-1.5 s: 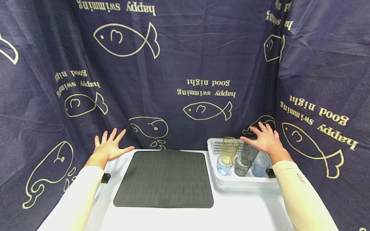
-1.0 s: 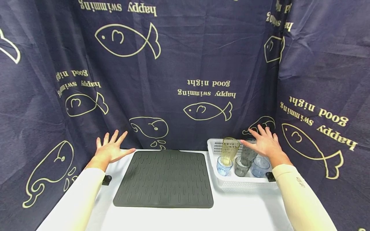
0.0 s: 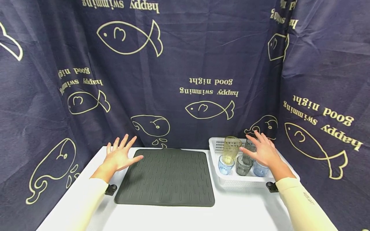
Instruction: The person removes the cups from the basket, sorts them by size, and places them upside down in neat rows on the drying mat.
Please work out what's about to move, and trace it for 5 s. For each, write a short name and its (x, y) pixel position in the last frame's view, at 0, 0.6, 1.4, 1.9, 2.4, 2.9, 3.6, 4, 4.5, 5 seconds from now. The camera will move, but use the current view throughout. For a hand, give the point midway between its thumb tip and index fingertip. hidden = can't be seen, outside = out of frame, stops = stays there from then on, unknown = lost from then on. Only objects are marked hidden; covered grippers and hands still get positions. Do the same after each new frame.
small blue translucent cup: (261, 169) (261, 169) (261, 169) (261, 169) (261, 169) (261, 169) (261, 166) (263, 163) (262, 161) (254, 160)
left hand: (138, 147) (149, 156) (166, 172) (176, 185) (181, 192) (182, 192) (182, 190) (184, 186) (188, 181) (190, 176)
right hand: (246, 143) (249, 152) (260, 157) (263, 159) (264, 162) (263, 163) (265, 165) (266, 162) (264, 158) (255, 158)

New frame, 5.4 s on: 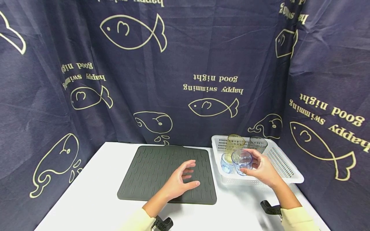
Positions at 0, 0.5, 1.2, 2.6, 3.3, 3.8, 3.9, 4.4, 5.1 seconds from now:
small blue translucent cup: (242, 162) (223, 165) (208, 170) (199, 174) (194, 177) (190, 177) (188, 177) (181, 170) (173, 164)
left hand: (198, 172) (199, 171) (200, 170) (190, 175) (185, 179) (181, 177) (178, 177) (160, 178) (136, 185)
right hand: (243, 162) (225, 166) (208, 172) (199, 172) (198, 177) (194, 177) (193, 176) (185, 170) (177, 164)

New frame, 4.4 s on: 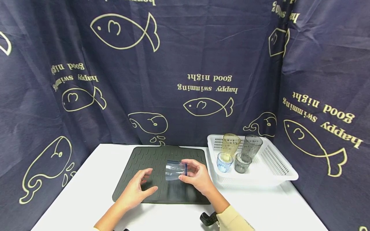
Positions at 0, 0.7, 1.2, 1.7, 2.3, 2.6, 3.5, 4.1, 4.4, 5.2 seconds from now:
small blue translucent cup: (176, 171) (168, 164) (165, 159) (162, 157) (157, 158) (153, 159) (148, 158) (146, 158) stops
left hand: (156, 179) (131, 187) (127, 188) stops
right hand: (181, 171) (173, 164) (169, 159) (165, 156) (156, 155) (154, 156) (148, 155) (145, 155) (145, 154) (147, 156)

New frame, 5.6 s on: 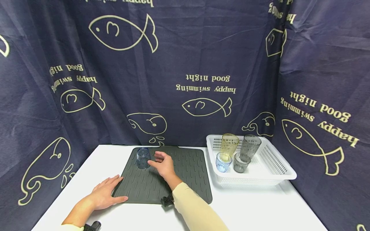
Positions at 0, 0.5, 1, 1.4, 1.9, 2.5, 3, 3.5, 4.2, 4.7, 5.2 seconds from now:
right hand: (151, 158) (161, 162) (176, 169) (185, 174) (199, 180) (221, 177) (234, 168) (243, 159) (245, 156) stops

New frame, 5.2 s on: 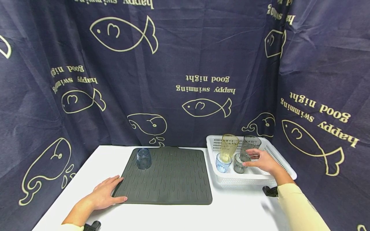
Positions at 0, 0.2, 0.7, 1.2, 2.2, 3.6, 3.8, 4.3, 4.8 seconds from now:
small gray translucent cup: (241, 164) (241, 164) (241, 164) (241, 163) (240, 163) (237, 159) (233, 159) (217, 164) (205, 168)
left hand: (124, 190) (124, 190) (131, 185) (146, 181) (173, 178) (184, 177) (186, 177) (189, 176) (192, 174)
right hand: (246, 159) (245, 160) (245, 161) (243, 161) (243, 163) (238, 157) (234, 157) (219, 162) (208, 168)

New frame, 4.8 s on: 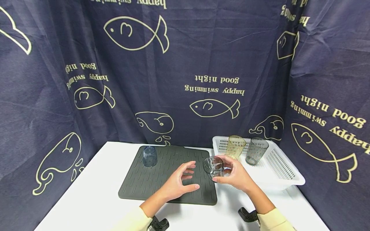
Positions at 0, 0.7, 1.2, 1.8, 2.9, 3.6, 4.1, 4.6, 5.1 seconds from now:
small gray translucent cup: (214, 167) (203, 173) (202, 175) (200, 174) (195, 179) (188, 174) (185, 168) (183, 162) (181, 157)
left hand: (198, 174) (200, 173) (201, 176) (195, 174) (188, 178) (170, 179) (153, 178) (138, 181) (133, 185)
right hand: (215, 169) (204, 177) (200, 178) (203, 174) (198, 179) (192, 174) (188, 168) (186, 162) (184, 156)

